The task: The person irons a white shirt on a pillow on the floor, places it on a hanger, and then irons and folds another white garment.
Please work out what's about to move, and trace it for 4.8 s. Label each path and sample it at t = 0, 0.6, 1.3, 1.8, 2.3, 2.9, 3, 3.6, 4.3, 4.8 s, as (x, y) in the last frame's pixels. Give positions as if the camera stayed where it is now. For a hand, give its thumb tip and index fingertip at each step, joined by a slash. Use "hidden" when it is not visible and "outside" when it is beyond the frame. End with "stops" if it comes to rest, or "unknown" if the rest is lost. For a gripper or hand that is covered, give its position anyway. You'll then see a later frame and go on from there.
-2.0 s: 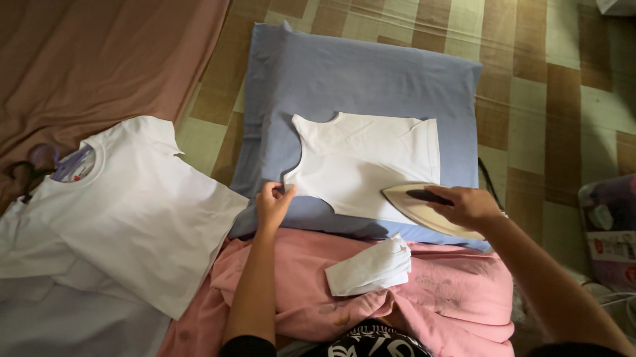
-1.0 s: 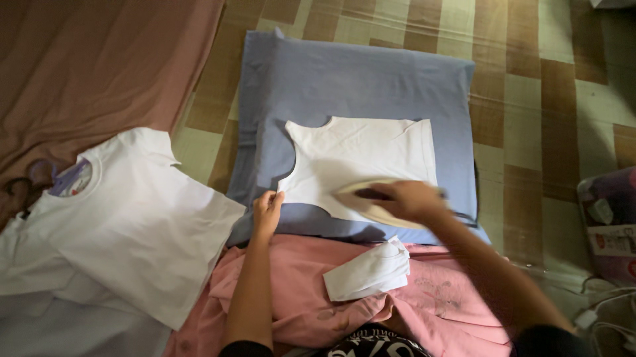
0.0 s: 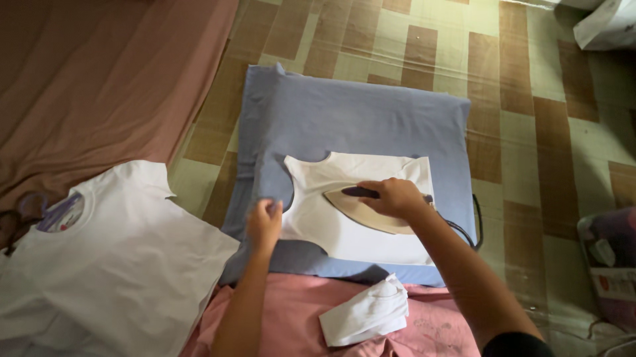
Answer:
cream iron with dark handle: (373, 208) (445, 193) (377, 168) (398, 173) (395, 168) (378, 167) (359, 163) (451, 185) (446, 185) (373, 168)
left hand: (280, 205)/(270, 205) (291, 160)/(284, 163) (282, 162)/(282, 167) (279, 163)/(282, 167) (283, 164)/(282, 169) (280, 163)/(283, 167) (280, 163)/(282, 168) (282, 164)/(283, 170) (279, 165)/(281, 169) (290, 202)/(273, 199)
right hand: (363, 203)/(362, 187) (445, 187)/(447, 169) (369, 165)/(364, 154) (395, 170)/(390, 156) (389, 159)/(387, 148) (370, 164)/(367, 152) (350, 157)/(348, 146) (448, 177)/(454, 163) (439, 181)/(446, 171) (364, 166)/(368, 156)

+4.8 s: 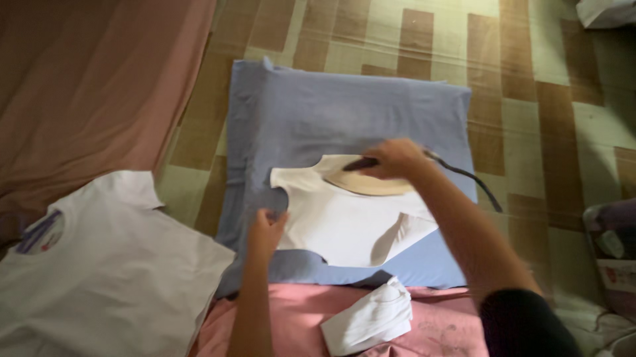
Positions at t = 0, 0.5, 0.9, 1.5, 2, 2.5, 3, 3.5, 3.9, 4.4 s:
cream iron with dark handle: (372, 177) (339, 185) (321, 195) (324, 194) (335, 188) (350, 175) (327, 181) (494, 215) (528, 242) (523, 270)
small white tank top: (353, 211) (350, 220) (352, 217) (353, 220) (353, 218) (351, 213) (353, 219) (353, 221) (341, 211) (374, 235)
left hand: (285, 213)/(266, 210) (287, 244)/(280, 247) (281, 240)/(275, 252) (277, 242)/(272, 253) (276, 244)/(272, 250) (277, 244)/(272, 251) (275, 244)/(270, 252) (277, 243)/(268, 251) (261, 241)/(254, 253) (287, 242)/(280, 245)
right hand: (362, 175)/(366, 163) (329, 183)/(335, 172) (305, 208)/(325, 188) (312, 209)/(335, 187) (317, 200)/(341, 182) (327, 179)/(352, 168) (308, 178)/(333, 170) (500, 214)/(518, 210) (533, 253)/(542, 255) (518, 281)/(523, 279)

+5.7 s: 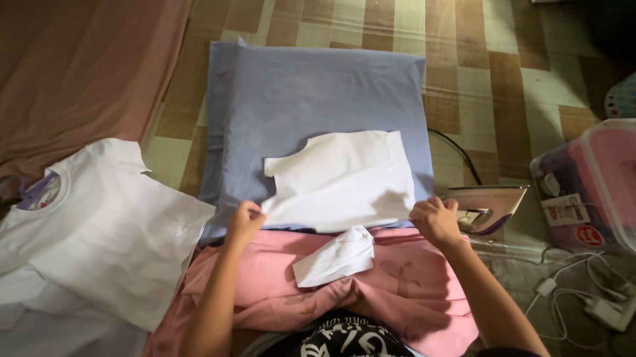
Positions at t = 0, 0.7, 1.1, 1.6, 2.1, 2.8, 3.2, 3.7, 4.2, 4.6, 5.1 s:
small white tank top: (341, 182) (344, 195) (343, 194) (338, 183) (334, 174) (333, 164) (332, 163) (333, 165) (331, 167) (331, 178) (333, 176)
left hand: (263, 213)/(253, 206) (276, 179)/(261, 177) (276, 172)/(267, 174) (264, 153)/(256, 157) (261, 159)/(254, 152) (260, 200)/(264, 195) (263, 206)/(257, 199) (262, 156)/(251, 150) (254, 155)/(255, 153) (251, 166)/(257, 166) (287, 201)/(282, 168)
right hand: (413, 217)/(414, 218) (397, 155)/(403, 152) (387, 148)/(399, 151) (388, 140)/(398, 132) (378, 150)/(384, 140) (403, 185)/(401, 183) (402, 180)/(406, 181) (386, 141)/(387, 123) (398, 147)/(397, 144) (406, 179)/(402, 175) (391, 176)/(404, 177)

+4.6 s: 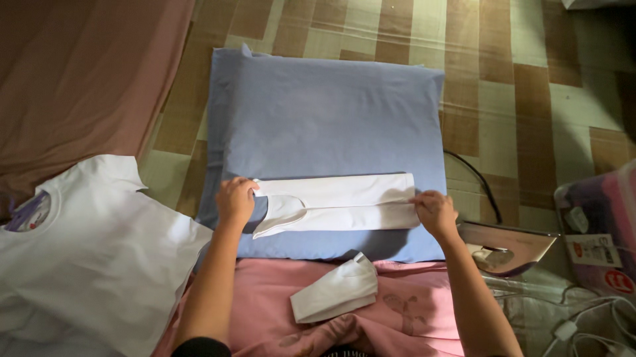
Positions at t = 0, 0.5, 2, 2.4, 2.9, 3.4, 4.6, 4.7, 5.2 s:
small white tank top: (336, 203) (339, 205) (333, 205) (332, 207) (296, 208) (167, 253) outside stops
small white tank top: (337, 291) (337, 291) (337, 291) (337, 291) (337, 291) (337, 291) (347, 282) (348, 280) (356, 265)
left hand: (250, 189)/(256, 188) (287, 231)/(283, 195) (299, 209)/(306, 186) (304, 216)/(302, 189) (333, 194)/(314, 190) (161, 236)/(166, 223) (324, 284)/(326, 276) (327, 281)/(328, 273) (353, 238)/(355, 227)
right hand: (418, 207)/(414, 202) (402, 204)/(416, 204) (366, 216)/(371, 195) (364, 215)/(365, 191) (330, 207)/(328, 193) (312, 263)/(304, 245) (366, 297)/(364, 270) (368, 286)/(366, 266) (364, 251)/(372, 240)

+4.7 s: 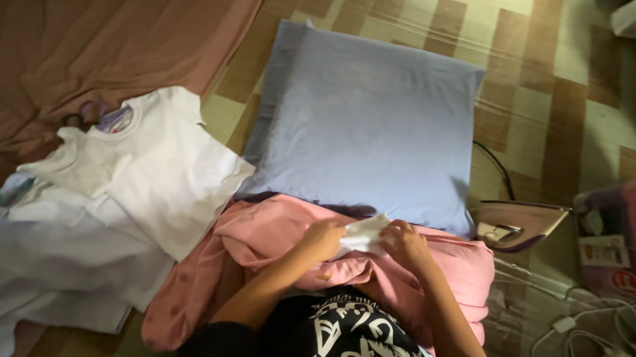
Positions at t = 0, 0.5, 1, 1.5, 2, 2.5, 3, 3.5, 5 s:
small white tank top: (365, 236) (381, 195) (354, 160) (325, 165) (364, 191) (355, 185) (376, 154) (360, 148) (357, 163)
left hand: (342, 240)/(345, 232) (380, 184)/(381, 180) (355, 146)/(380, 125) (366, 150)/(368, 105) (369, 170)/(355, 152) (311, 157)/(313, 156) (321, 124)/(297, 100) (308, 162)/(297, 166) (307, 147)/(294, 136)
right hand: (381, 247)/(382, 228) (390, 187)/(399, 176) (355, 202)/(364, 194) (342, 207)/(348, 170) (414, 163)/(413, 163) (437, 222)/(435, 213) (437, 133)/(464, 119) (396, 182)/(413, 181) (402, 155)/(404, 140)

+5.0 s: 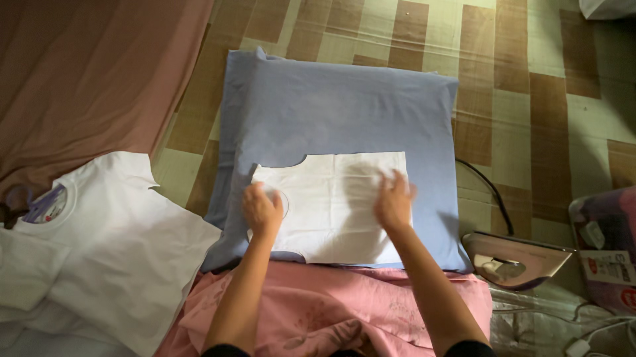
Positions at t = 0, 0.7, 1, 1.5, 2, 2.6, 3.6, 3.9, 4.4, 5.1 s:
cream iron with dark handle: (515, 260) (515, 260) (515, 260) (515, 260) (515, 260) (518, 260) (334, 211) (399, 215) (321, 207) (411, 215)
small white tank top: (333, 208) (336, 203) (338, 205) (340, 187) (339, 186) (340, 186) (341, 176) (338, 184) (341, 174) (340, 181)
left hand: (277, 192)/(262, 181) (269, 175)/(258, 177) (267, 172)/(262, 169) (279, 166)/(269, 152) (294, 207)/(281, 187) (264, 215)/(256, 217) (258, 213)/(257, 217) (258, 213)/(259, 218) (259, 211)/(263, 214) (259, 210)/(262, 212)
right hand: (382, 189)/(383, 173) (398, 177)/(414, 160) (396, 162)/(407, 158) (402, 152)/(417, 141) (385, 193)/(402, 174) (516, 273)/(552, 280) (322, 211)/(314, 193) (395, 215)/(387, 193) (312, 210)/(304, 194) (405, 211)/(405, 191)

